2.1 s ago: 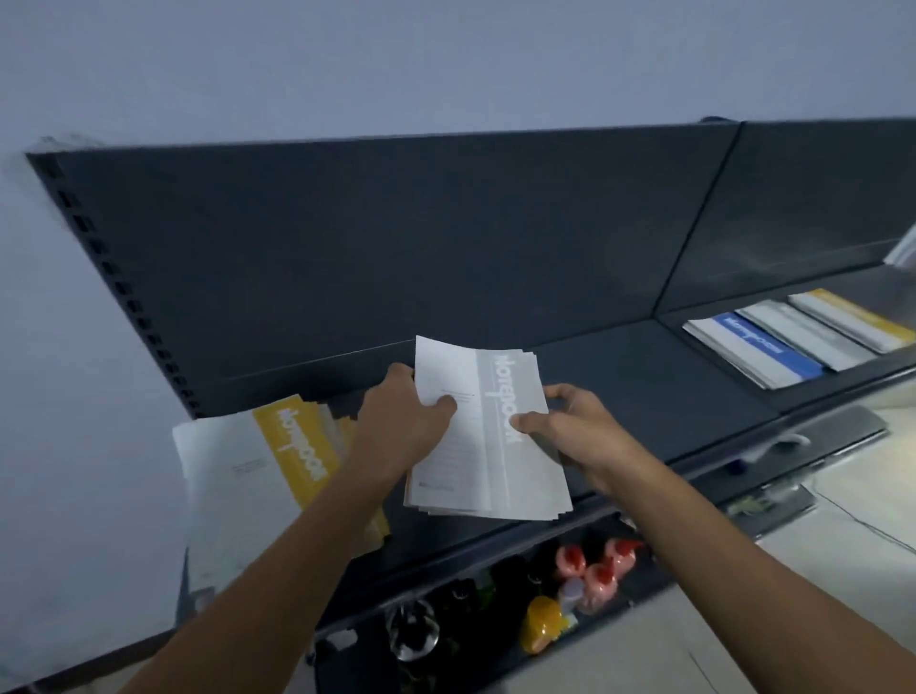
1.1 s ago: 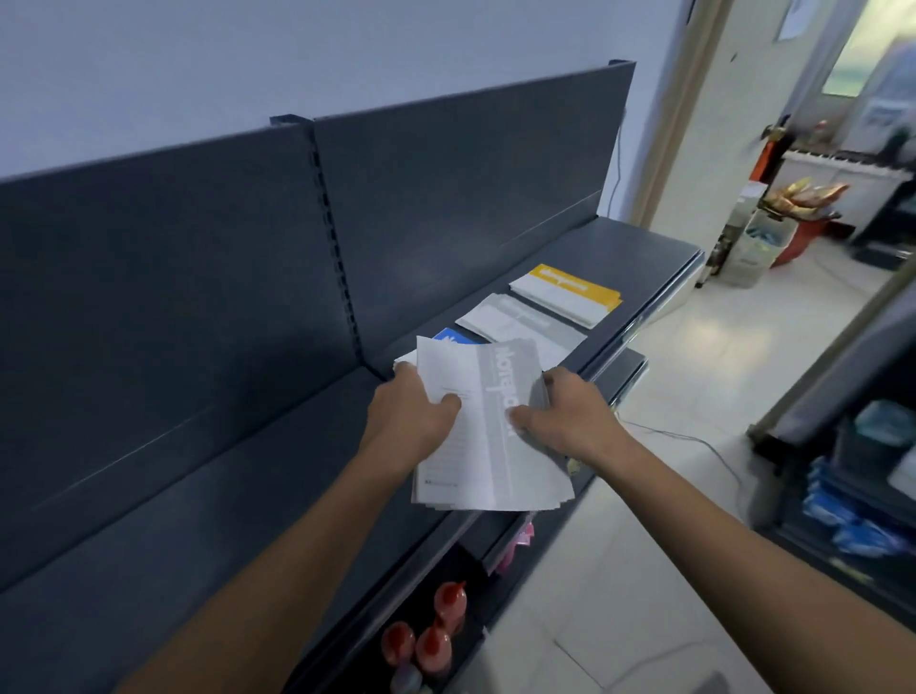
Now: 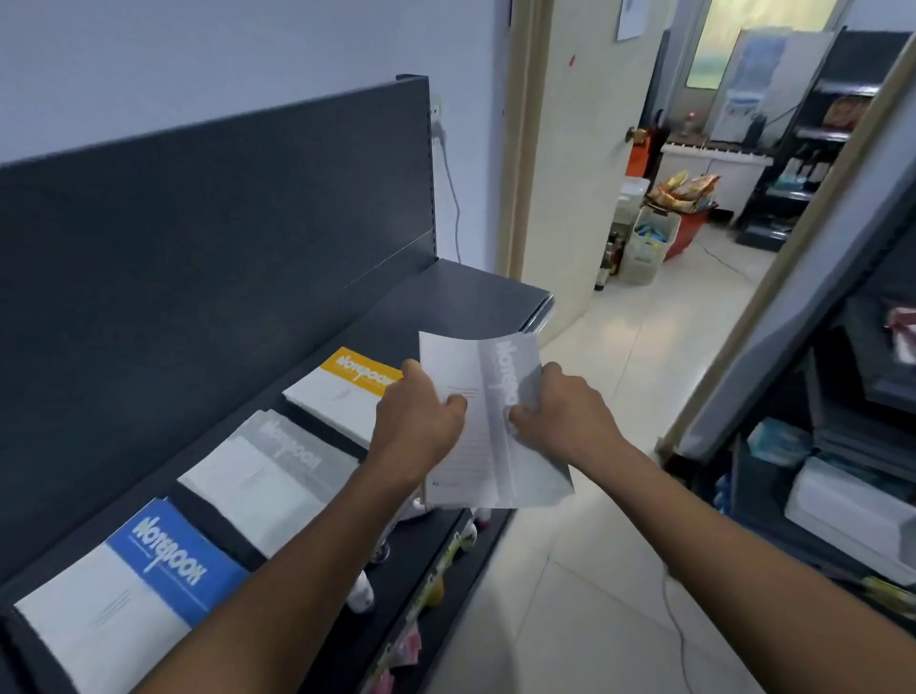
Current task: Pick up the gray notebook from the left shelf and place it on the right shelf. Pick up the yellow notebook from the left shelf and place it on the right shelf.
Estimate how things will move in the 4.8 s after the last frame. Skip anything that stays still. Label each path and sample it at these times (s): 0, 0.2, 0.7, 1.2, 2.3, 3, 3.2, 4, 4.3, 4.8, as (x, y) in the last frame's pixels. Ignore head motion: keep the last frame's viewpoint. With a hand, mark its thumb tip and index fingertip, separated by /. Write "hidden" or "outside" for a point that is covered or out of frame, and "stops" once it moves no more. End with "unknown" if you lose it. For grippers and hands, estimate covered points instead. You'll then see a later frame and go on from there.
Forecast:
gray-striped notebook bundle: (490, 422) (511, 386) (470, 333) (437, 326) (424, 333) stops
left hand: (454, 390)/(426, 382) (478, 357)/(451, 352) (433, 315)/(417, 322) (405, 324)/(374, 317) (297, 378)/(264, 385) outside unknown
right hand: (514, 401)/(544, 387) (537, 366)/(560, 359) (485, 309)/(498, 299) (443, 302)/(429, 280) (322, 359)/(311, 350) outside outside unknown

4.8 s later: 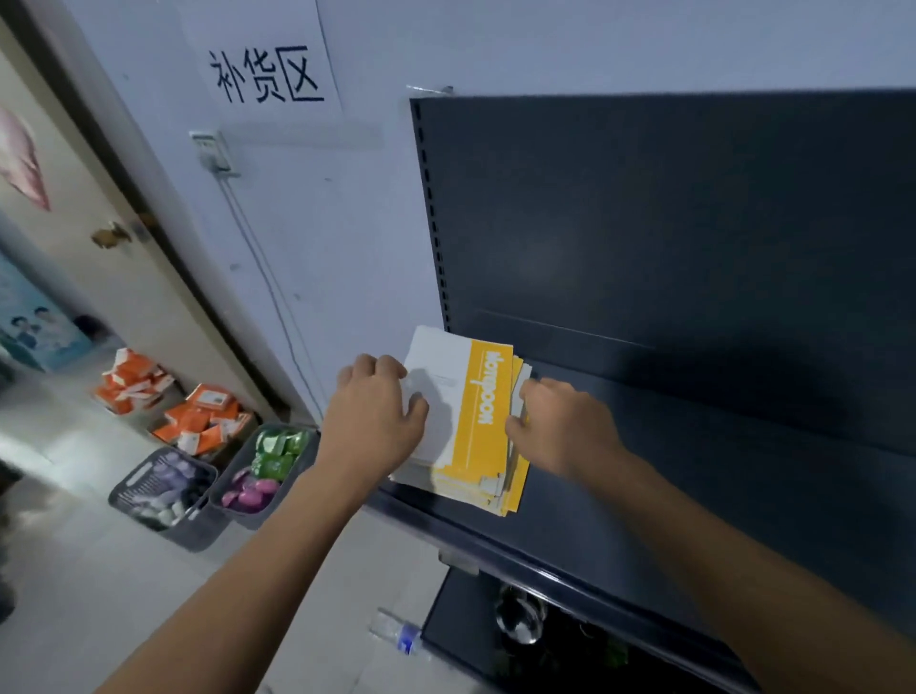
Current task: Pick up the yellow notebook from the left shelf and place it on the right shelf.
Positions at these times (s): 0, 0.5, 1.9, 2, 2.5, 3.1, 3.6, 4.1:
yellow-striped notebook bundle: (452, 405) (451, 408) (415, 388) (418, 386) (478, 393) (880, 583) outside hidden
left hand: (416, 393)/(396, 372) (439, 383)/(400, 372) (407, 354)/(386, 345) (407, 352)/(392, 344) (467, 362)/(456, 354) (845, 521)/(808, 472) outside unknown
right hand: (515, 411)/(533, 417) (480, 401)/(500, 407) (455, 390)/(472, 394) (455, 385)/(472, 393) (519, 392)/(525, 400) outside outside unknown

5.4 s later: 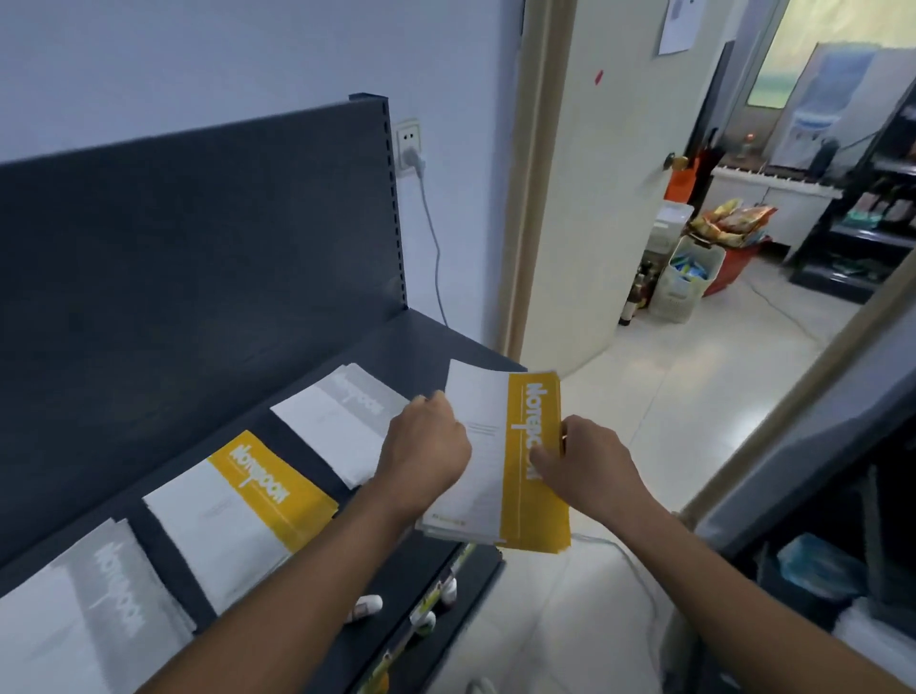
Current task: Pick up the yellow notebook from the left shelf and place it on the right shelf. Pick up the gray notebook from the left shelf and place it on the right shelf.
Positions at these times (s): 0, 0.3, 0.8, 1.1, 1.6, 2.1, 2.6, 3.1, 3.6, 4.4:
yellow-striped notebook bundle: (497, 456) (493, 388) (451, 351) (445, 360) (441, 365) (391, 373) stops
left hand: (446, 414)/(443, 418) (443, 360)/(441, 365) (406, 346)/(407, 352) (406, 355)/(402, 361) (409, 354)/(397, 358) (324, 380)/(303, 388) outside unknown
right hand: (538, 441)/(556, 453) (520, 370)/(534, 374) (465, 326)/(468, 320) (458, 333)/(457, 327) (456, 337)/(459, 330) (363, 339)/(355, 328) (28, 650)/outside outside unknown

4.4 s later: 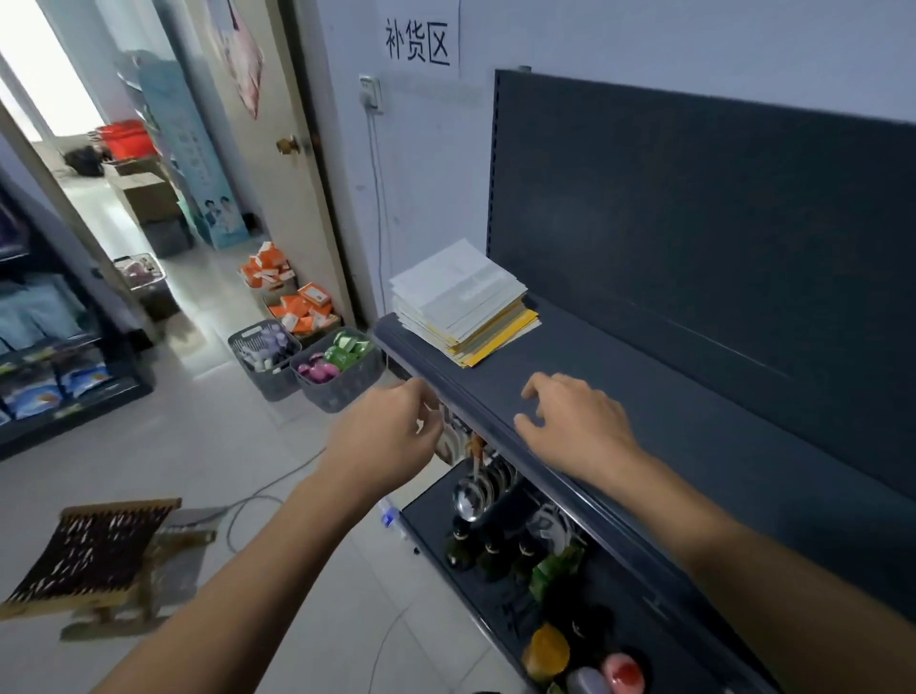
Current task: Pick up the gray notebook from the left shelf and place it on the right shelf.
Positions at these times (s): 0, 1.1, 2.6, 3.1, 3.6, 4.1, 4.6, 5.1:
gray-striped notebook bundle: (457, 288) (454, 289) (431, 276) (476, 282) (590, 374) (863, 620) outside outside
left hand: (436, 405)/(435, 400) (444, 261)/(449, 241) (429, 243)/(417, 242) (475, 259)/(472, 249) (597, 337)/(590, 329) (876, 557)/(840, 524) outside outside
right hand: (516, 408)/(524, 391) (485, 298)/(504, 301) (453, 281)/(470, 293) (496, 286)/(515, 288) (623, 388)/(645, 401) outside outside unknown

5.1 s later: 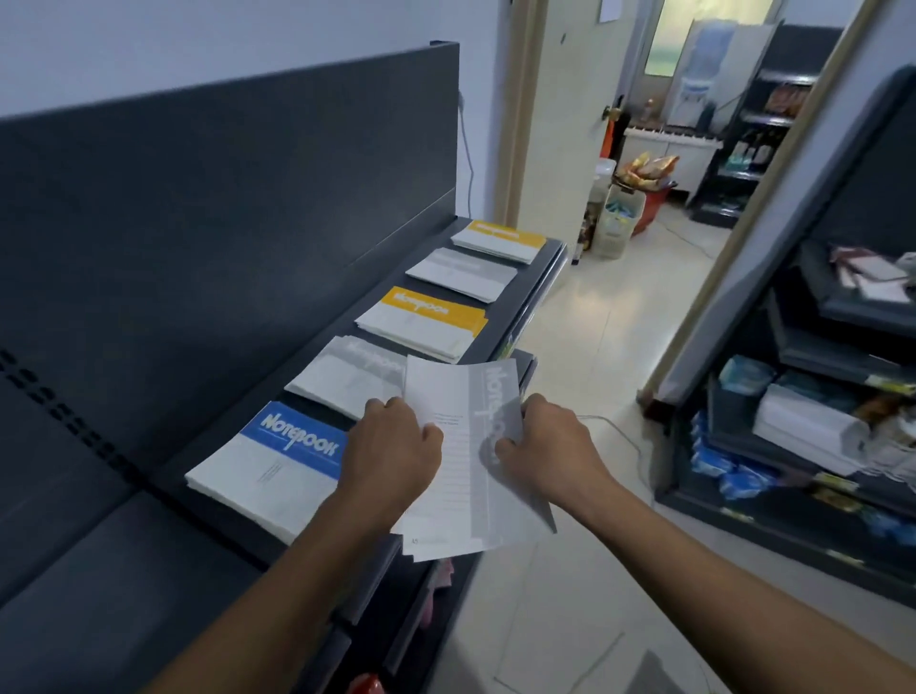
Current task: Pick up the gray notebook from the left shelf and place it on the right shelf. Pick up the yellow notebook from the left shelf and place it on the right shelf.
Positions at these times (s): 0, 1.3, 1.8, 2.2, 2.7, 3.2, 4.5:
gray-striped notebook bundle: (468, 456) (379, 362) (381, 372) (377, 373) (377, 373) hidden hidden
left hand: (424, 412)/(402, 420) (339, 365)/(334, 379) (340, 376)/(321, 391) (329, 372)/(305, 385) (194, 541)/(131, 555) outside unknown
right hand: (506, 431)/(523, 426) (385, 335)/(385, 327) (385, 347)/(378, 334) (362, 328)/(346, 311) (240, 457)/(218, 451) outside unknown

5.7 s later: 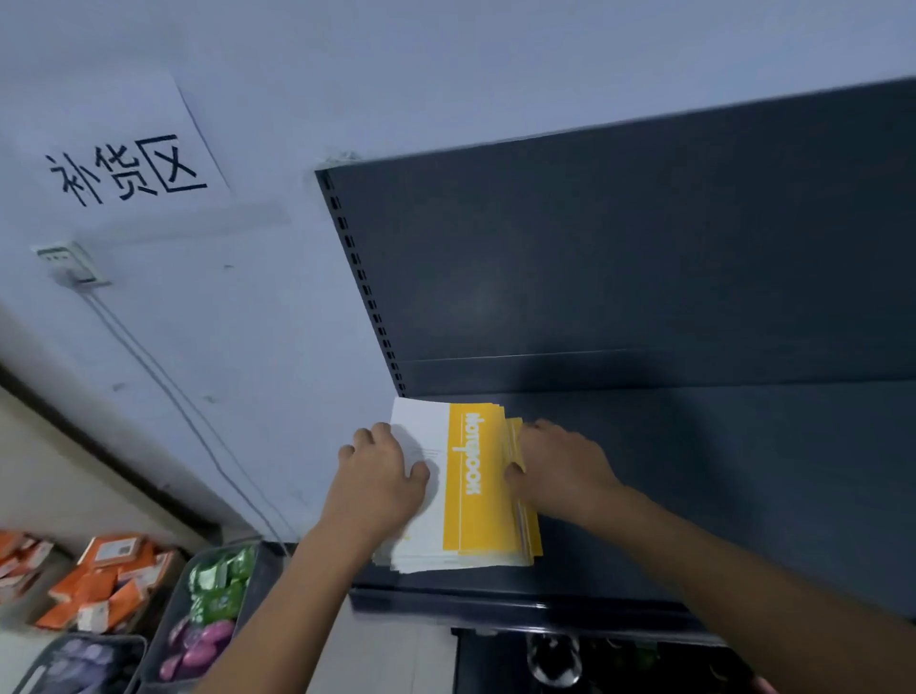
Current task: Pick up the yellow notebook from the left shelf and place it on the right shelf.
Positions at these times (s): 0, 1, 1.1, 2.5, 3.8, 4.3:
yellow-striped notebook bundle: (451, 482) (419, 489) (412, 488) (508, 471) outside outside
left hand: (420, 457)/(387, 434) (394, 471)/(378, 470) (389, 470)/(373, 470) (510, 434)/(487, 404) outside outside
right hand: (509, 457)/(523, 452) (452, 516)/(487, 483) (451, 513)/(486, 480) (538, 438)/(559, 405) outside outside

